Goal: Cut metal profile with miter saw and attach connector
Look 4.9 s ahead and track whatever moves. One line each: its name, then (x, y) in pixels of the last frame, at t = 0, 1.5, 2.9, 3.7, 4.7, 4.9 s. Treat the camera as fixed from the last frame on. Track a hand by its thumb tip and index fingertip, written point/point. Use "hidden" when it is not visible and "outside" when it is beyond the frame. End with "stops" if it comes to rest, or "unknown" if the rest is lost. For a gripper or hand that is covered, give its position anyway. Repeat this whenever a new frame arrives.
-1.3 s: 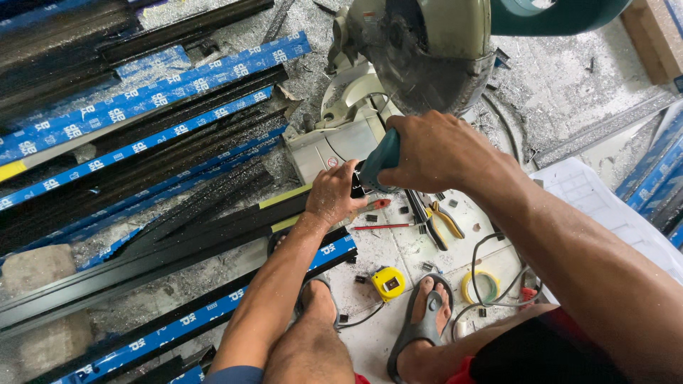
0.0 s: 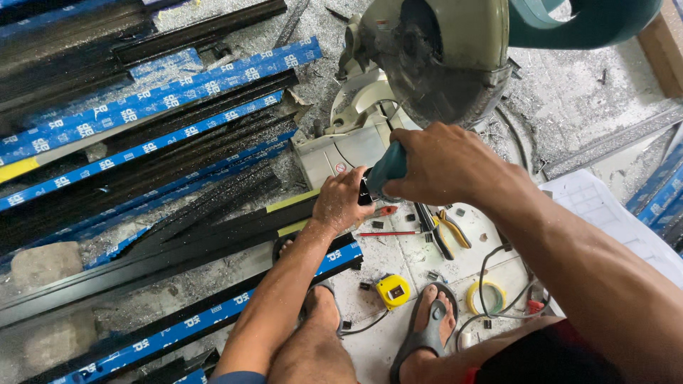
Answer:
teal electric drill: (388, 167) (400, 147) (383, 149) (385, 155) stops
right hand: (382, 197)/(397, 153) (391, 174)/(410, 127) (377, 176)/(392, 132) (379, 175)/(395, 132) (379, 178)/(398, 134) (373, 184)/(388, 137)

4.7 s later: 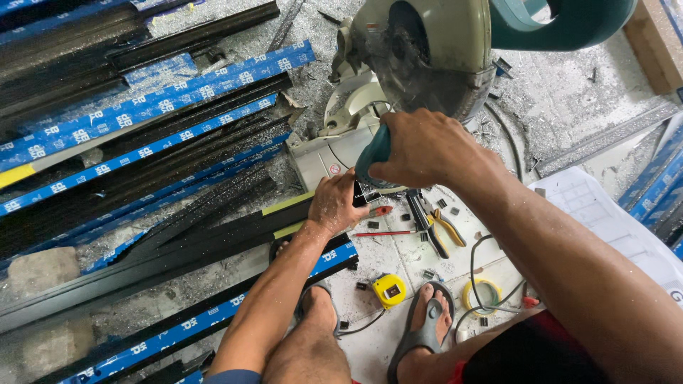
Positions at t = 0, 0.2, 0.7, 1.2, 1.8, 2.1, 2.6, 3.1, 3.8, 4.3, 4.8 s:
teal electric drill: (376, 155) (371, 157) (383, 150) (441, 159) (395, 151) (387, 149) (383, 151) (387, 153) (403, 178) (401, 175) (496, 193)
long black metal profile with yellow tape: (184, 253) (183, 251) (181, 251) (188, 237) (188, 237) (188, 237) (188, 242) (183, 249) (188, 250) (191, 248) (207, 239)
small black profile piece: (360, 194) (359, 193) (359, 192) (357, 178) (381, 248) (362, 254) stops
left hand: (373, 205)/(358, 171) (374, 204)/(357, 168) (371, 204)/(357, 170) (368, 199)/(352, 164) (379, 261)/(387, 224) (357, 218)/(341, 192) (320, 225)/(293, 195) stops
right hand: (368, 178)/(387, 135) (363, 184)/(378, 139) (377, 179)/(394, 133) (430, 186)/(445, 147) (387, 175)/(406, 150) (380, 172)/(401, 143) (375, 174)/(395, 145) (373, 173)/(401, 138) (395, 201)/(417, 180) (394, 193)/(417, 177) (492, 197)/(504, 185)

